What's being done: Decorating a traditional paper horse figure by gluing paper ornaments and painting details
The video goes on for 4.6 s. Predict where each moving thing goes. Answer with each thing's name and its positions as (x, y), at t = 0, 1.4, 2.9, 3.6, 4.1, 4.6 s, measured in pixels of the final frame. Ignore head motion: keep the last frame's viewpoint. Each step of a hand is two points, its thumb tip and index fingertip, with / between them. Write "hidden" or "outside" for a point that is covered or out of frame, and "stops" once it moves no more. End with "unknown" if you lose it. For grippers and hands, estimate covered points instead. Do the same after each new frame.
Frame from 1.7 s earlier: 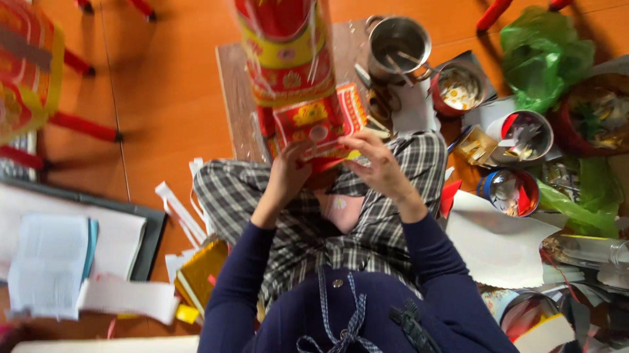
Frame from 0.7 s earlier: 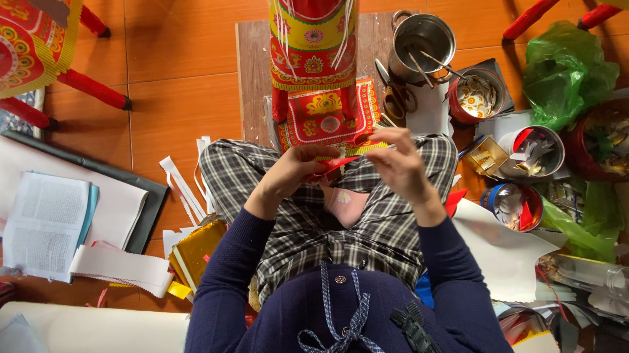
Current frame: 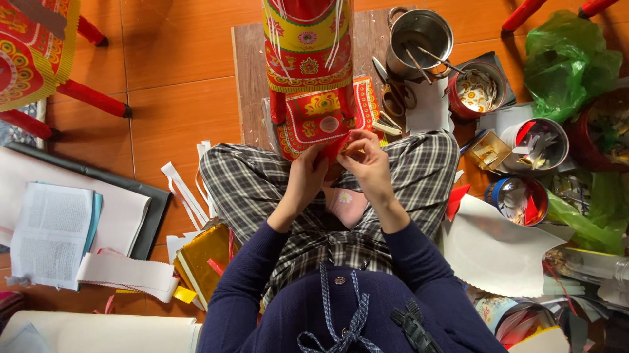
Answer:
red paper horse ear: (327, 150) (335, 153) (359, 121) (334, 133) (314, 132) (318, 129)
red paper horse ear: (337, 146) (346, 150) (365, 121) (349, 140) (324, 133) (329, 129)
wooden glue stick: (419, 66) (419, 66) (419, 66) (414, 62) (408, 64) (398, 66)
left hand: (327, 158)/(330, 143) (329, 159)/(333, 154) (356, 135)/(360, 132) (337, 154)/(333, 154) (324, 152)/(321, 153) (329, 150)/(324, 151)
right hand: (337, 158)/(346, 153) (332, 154)/(335, 148) (396, 84)/(397, 76) (433, 84)/(427, 71) (409, 89)/(413, 80) (397, 90)/(403, 80)

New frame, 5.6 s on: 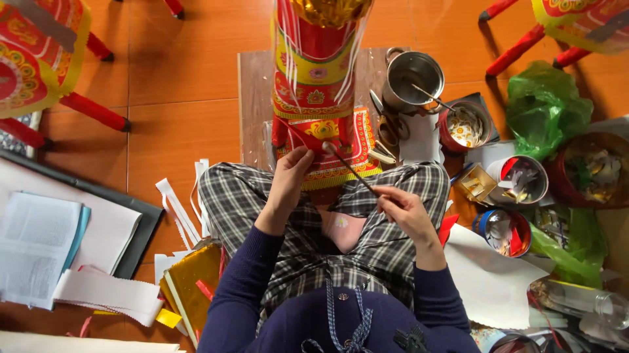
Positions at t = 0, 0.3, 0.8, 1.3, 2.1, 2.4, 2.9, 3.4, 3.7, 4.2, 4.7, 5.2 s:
red paper horse ear: (301, 137) (291, 142) (292, 147) (301, 147) (304, 148) (302, 146) (298, 147) (301, 140) (312, 147) (326, 147) (288, 144) outside
red paper horse ear: (310, 139) (304, 144) (308, 147) (315, 150) (315, 151) (314, 150) (309, 150) (310, 142) (321, 149) (335, 143) (365, 119) outside
wooden glue stick: (353, 172) (348, 181) (357, 180) (356, 178) (360, 182) (358, 187) (351, 186) (345, 175) (412, 99) (426, 84) stops
left hand: (313, 151)/(318, 151) (311, 156)/(318, 153) (306, 162)/(316, 163) (307, 166)/(315, 168) (308, 168)/(314, 166) (307, 166)/(312, 165) (309, 166)/(314, 164) (306, 162)/(313, 162) (319, 164)/(322, 163) (334, 166)/(334, 166) (302, 172)/(309, 153) outside
right hand: (381, 200)/(373, 188) (379, 207)/(370, 197) (383, 204)/(376, 192) (384, 198)/(378, 189) (381, 200)/(376, 192) (375, 205)/(373, 196) (371, 206)/(369, 197) (370, 195)/(365, 190) (424, 129)/(420, 125) (335, 157)/(334, 152) (352, 137)/(360, 138) outside

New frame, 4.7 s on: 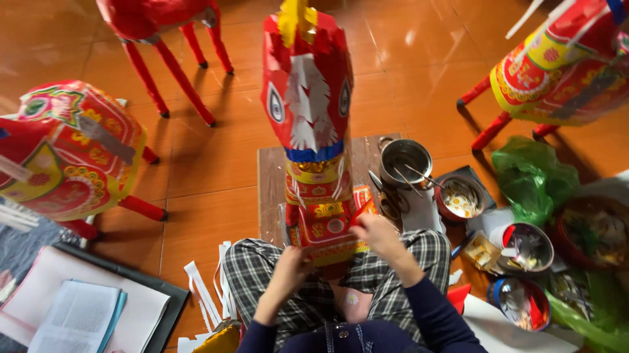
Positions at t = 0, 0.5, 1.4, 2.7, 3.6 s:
red paper horse ear: (296, 238) (203, 98) (238, 13) (250, 22) (240, 11)
red paper horse ear: (360, 214) (412, 12) (362, 13) (363, 20) (345, 12)
left hand: (309, 263)/(314, 245) (233, 133)/(216, 108) (268, 55)/(253, 8) (256, 88)/(271, 56) (274, 62)/(288, 2)
right hand: (350, 230)/(358, 229) (378, 66)/(392, 74) (342, 72)/(339, 52) (334, 83)/(330, 53) (343, 74)/(327, 56)

